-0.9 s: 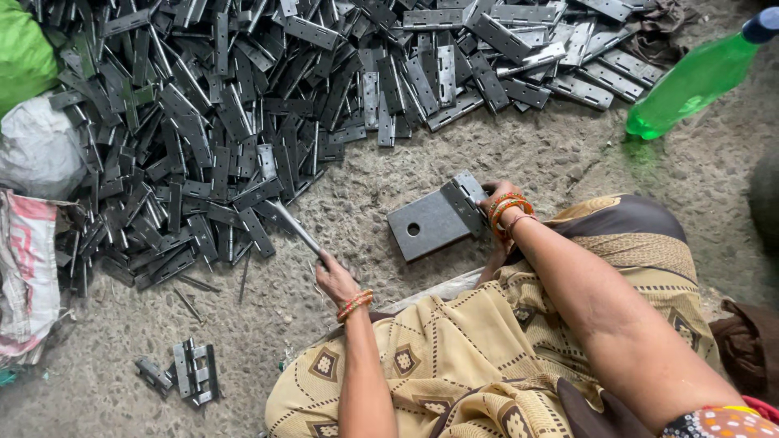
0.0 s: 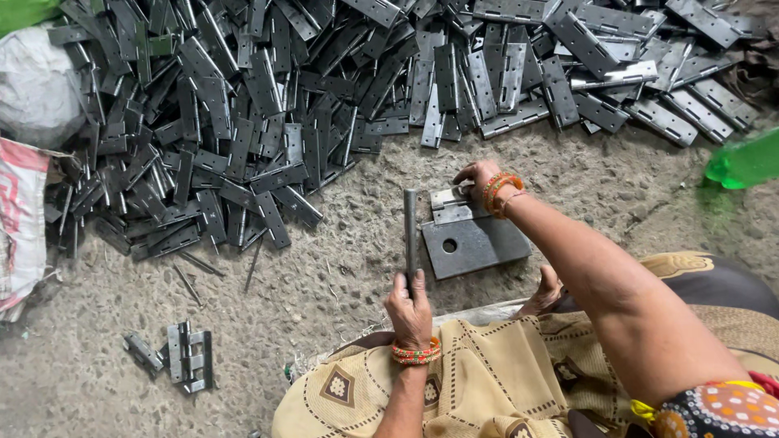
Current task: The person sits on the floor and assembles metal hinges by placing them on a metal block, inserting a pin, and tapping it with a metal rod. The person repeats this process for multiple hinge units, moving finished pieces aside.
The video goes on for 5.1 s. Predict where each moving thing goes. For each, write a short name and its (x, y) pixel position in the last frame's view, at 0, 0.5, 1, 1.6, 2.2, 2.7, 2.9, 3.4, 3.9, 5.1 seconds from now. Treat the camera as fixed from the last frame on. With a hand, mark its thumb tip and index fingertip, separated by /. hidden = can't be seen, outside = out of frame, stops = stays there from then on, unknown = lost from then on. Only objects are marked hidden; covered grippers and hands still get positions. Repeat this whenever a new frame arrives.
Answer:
metal rod: (410, 241) (395, 194) (438, 225) (368, 260) (367, 294) (367, 294) (367, 294) (373, 260) (388, 253) (366, 305)
steel hinge: (453, 204) (466, 202) (462, 197) (442, 210) (446, 218) (471, 252) (477, 244) (482, 236) (478, 239) (468, 238)
left hand: (418, 269)/(418, 280) (403, 244)/(402, 238) (424, 252)/(416, 250) (372, 283)/(365, 283) (415, 262)/(414, 258) (450, 270)/(453, 260) (415, 260)/(411, 253) (374, 284)/(359, 277) (385, 264)/(385, 279) (374, 339)/(371, 309)
right hand: (467, 184)/(456, 179) (471, 264)/(474, 202) (468, 260)/(469, 199) (465, 214)/(458, 208) (464, 230)/(462, 218) (465, 261)/(468, 249) (472, 253)/(474, 246) (469, 248)/(473, 234) (470, 249)/(471, 235) (459, 251)/(457, 234)

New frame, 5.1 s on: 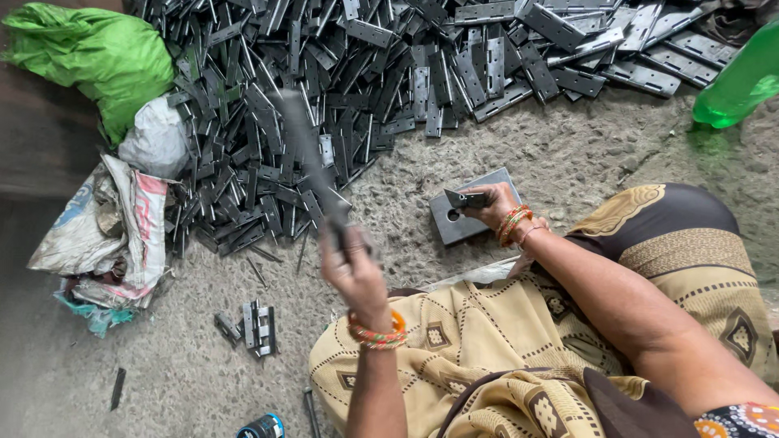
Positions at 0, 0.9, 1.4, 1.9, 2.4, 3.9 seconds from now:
metal rod: (314, 170) (178, 199) (460, 209) (114, 303) (445, 200) (329, 210)
left hand: (350, 230)/(349, 213) (276, 258)/(270, 229) (457, 238)/(447, 224) (216, 305)/(190, 266) (444, 235)/(436, 224) (381, 232)/(355, 213)

